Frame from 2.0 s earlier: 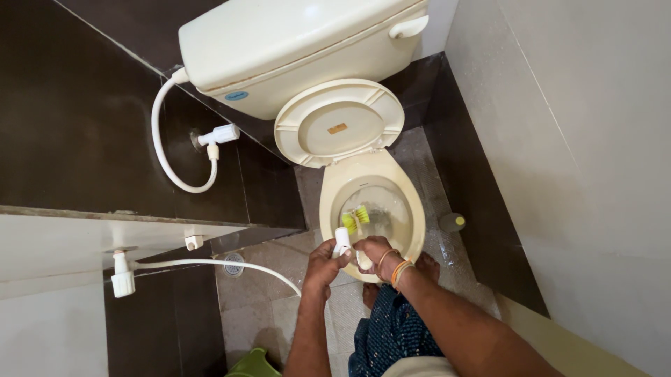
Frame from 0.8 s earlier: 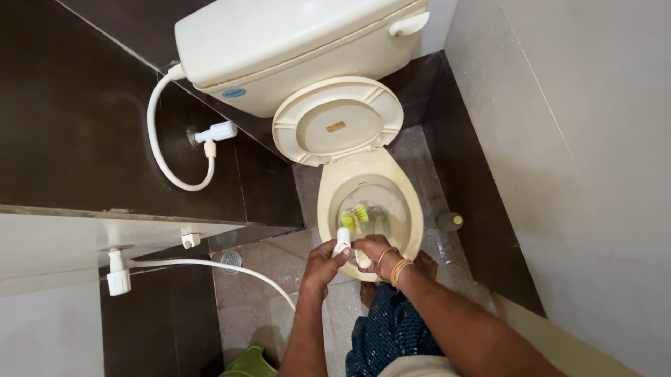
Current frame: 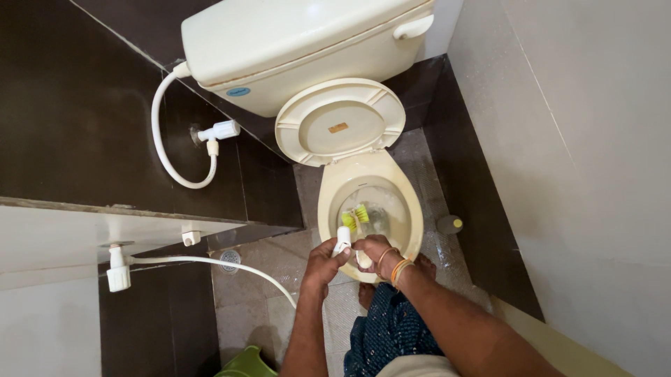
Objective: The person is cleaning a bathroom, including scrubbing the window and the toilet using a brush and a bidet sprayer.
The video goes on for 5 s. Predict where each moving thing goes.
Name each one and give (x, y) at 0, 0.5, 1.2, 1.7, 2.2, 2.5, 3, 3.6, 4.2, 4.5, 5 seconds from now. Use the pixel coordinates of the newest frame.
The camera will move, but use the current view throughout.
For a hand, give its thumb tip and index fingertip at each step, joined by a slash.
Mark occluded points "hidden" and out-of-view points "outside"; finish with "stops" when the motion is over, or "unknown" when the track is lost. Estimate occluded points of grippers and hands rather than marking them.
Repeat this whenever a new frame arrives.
toilet brush with green bristles: (360, 234) (361, 236) (361, 237) (368, 221) (378, 236) (399, 248) (410, 203) (408, 230) (411, 215) (410, 224) (403, 245)
white bidet sprayer: (342, 241) (343, 242) (348, 240) (346, 237) (345, 239) (349, 247) (347, 250) (347, 253) (369, 237) (358, 254) (345, 255)
left hand: (350, 251)/(348, 241) (352, 251)/(348, 240) (355, 249)/(353, 241) (353, 244)/(351, 236) (352, 245)/(350, 238) (354, 253)/(351, 251) (352, 255)/(350, 256) (351, 258)/(350, 257) (368, 232)/(370, 240) (360, 249)/(358, 258) (351, 259)/(344, 256)
right hand: (353, 244)/(352, 245) (354, 245)/(353, 247) (357, 247)/(360, 248) (370, 220)/(368, 224) (383, 253)/(382, 243) (410, 267)/(411, 255) (427, 225)/(419, 208) (418, 241)/(413, 234) (430, 230)/(426, 223) (431, 240)/(426, 234) (417, 261)/(411, 247)

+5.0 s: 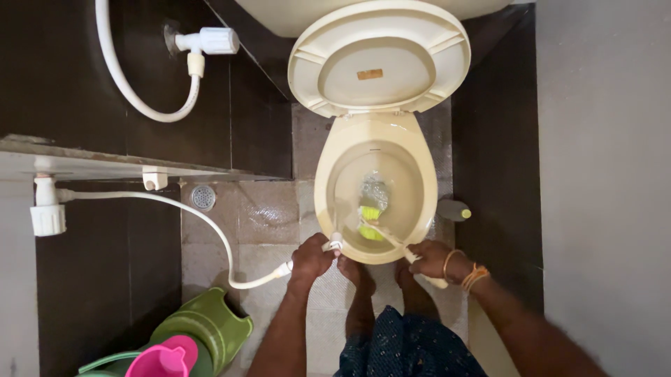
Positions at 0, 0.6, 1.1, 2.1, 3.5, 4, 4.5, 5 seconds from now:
toilet brush with green bristles: (399, 247) (392, 243) (389, 209) (379, 205) (363, 166) (400, 165) (409, 172) (419, 173)
white bidet sprayer: (331, 245) (341, 232) (356, 229) (342, 192) (277, 124) (344, 120) (376, 112) (346, 136)
left hand: (338, 252)/(329, 244) (347, 242)/(337, 229) (360, 241)/(351, 228) (349, 209)/(340, 193) (282, 139)/(279, 126) (346, 138)/(340, 117) (382, 130)/(372, 108) (354, 153)/(348, 138)
right hand: (412, 271)/(407, 251) (401, 264)/(393, 250) (396, 209)/(394, 214) (392, 208)/(387, 211) (383, 158)/(383, 165) (420, 155)/(412, 168) (432, 162)/(423, 177) (442, 165)/(432, 178)

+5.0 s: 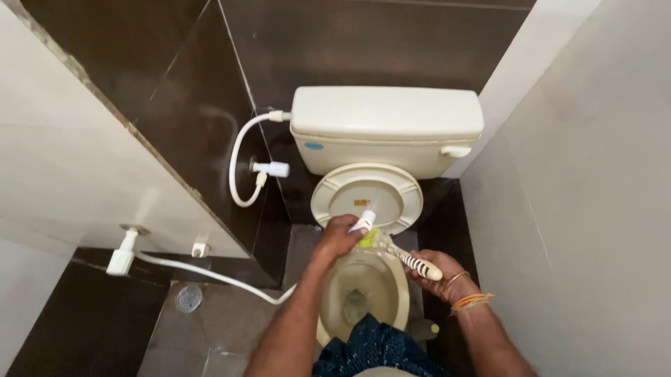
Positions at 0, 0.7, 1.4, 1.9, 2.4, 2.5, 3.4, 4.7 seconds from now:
toilet brush with green bristles: (403, 256) (404, 272) (404, 288) (402, 290) (395, 302) (393, 302) (395, 299) (411, 325)
white bidet sprayer: (363, 223) (325, 275) (345, 295) (332, 322) (334, 325) (335, 323) (340, 308) (323, 307)
left hand: (367, 232)/(363, 225) (329, 280)/(325, 279) (348, 301)/(343, 298) (337, 328)/(332, 327) (338, 331)/(333, 331) (339, 329)/(334, 329) (357, 320)/(338, 312) (338, 316)/(327, 303)
right hand: (416, 251)/(411, 259) (419, 270)/(413, 277) (416, 291)/(411, 297) (411, 300)/(408, 298) (404, 320)/(400, 313) (402, 318)/(397, 313) (409, 327)/(404, 312) (431, 364)/(426, 352)

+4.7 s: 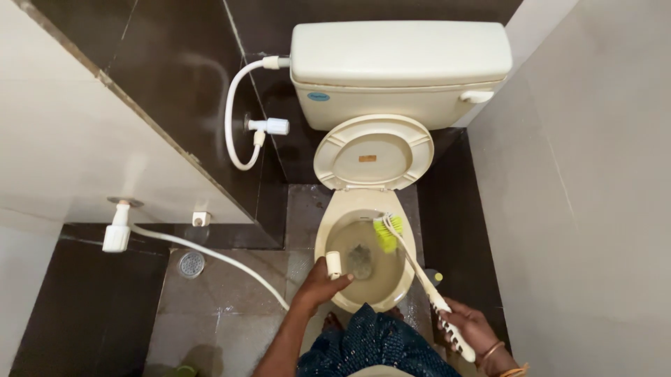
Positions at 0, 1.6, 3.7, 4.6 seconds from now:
toilet brush with green bristles: (423, 278) (415, 194) (424, 172) (424, 172)
white bidet sprayer: (333, 267) hidden (352, 241) (336, 250)
right hand: (443, 313)/(437, 301) (425, 180)/(421, 184) (420, 135)/(418, 147) (422, 140)/(420, 147)

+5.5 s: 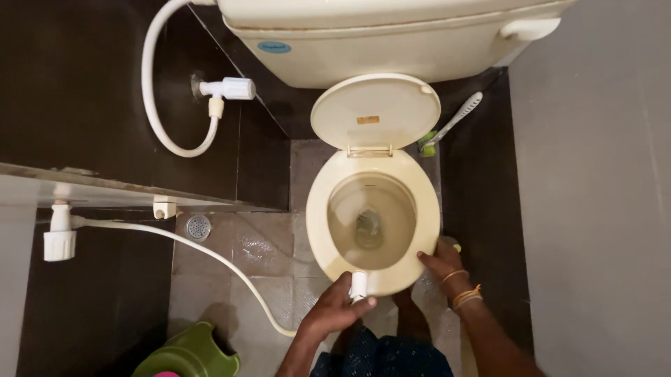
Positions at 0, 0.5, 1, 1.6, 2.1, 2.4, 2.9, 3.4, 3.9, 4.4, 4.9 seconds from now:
white bidet sprayer: (358, 287) (347, 288) (347, 259) (378, 208) (379, 242) (359, 248) (359, 140) (376, 167) (372, 188) (394, 196) (407, 214)
cream toilet seat ring: (373, 222) (373, 225) (316, 262) stops
cream toilet lid: (375, 112) (375, 112) (375, 112) (375, 112) (375, 112) (375, 112) (368, 115) (371, 120) (390, 123) (382, 130) (366, 133)
left hand: (375, 300)/(362, 279) (362, 299)/(350, 277) (362, 266)/(354, 255) (356, 139)/(370, 148) (362, 94)/(373, 94) (394, 82)/(397, 85) (349, 104)/(336, 87) (336, 116)/(339, 88) (351, 125)/(349, 98) (361, 138)/(345, 104) (367, 148)/(350, 97)
right hand: (416, 254)/(419, 238) (408, 264)/(418, 252) (374, 249)/(356, 246) (411, 205)/(362, 198) (410, 245)/(364, 236) (399, 244)/(354, 232) (394, 124)/(346, 135) (412, 158)/(363, 160) (402, 177)/(361, 184) (420, 191)/(376, 193) (446, 210)/(397, 207)

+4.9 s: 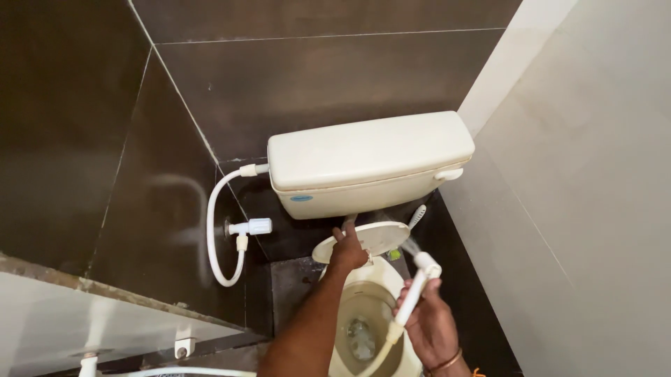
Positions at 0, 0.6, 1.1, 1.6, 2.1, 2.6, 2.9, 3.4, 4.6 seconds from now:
white bidet sprayer: (416, 287) (420, 294) (424, 336) (395, 351) (403, 366) (414, 345) (405, 317) (424, 322) (428, 348)
cream toilet lid: (362, 241) (366, 238) (375, 277) (377, 284) (370, 289) (374, 283) (373, 273) (371, 284) (373, 299)
left hand: (368, 251)/(349, 218) (364, 248)/(348, 225) (389, 304)/(352, 281) (361, 314)/(355, 309) (349, 315)/(362, 310) (357, 300)/(374, 296) (360, 280)/(372, 278) (368, 316)/(371, 306) (363, 338)/(373, 337)
right hand: (439, 278)/(408, 284) (442, 288)/(411, 293) (441, 313)/(413, 332) (412, 326)/(386, 350) (414, 341)/(391, 363) (427, 320)/(402, 339) (423, 292)/(401, 313) (444, 298)/(418, 317) (446, 325)/(419, 341)

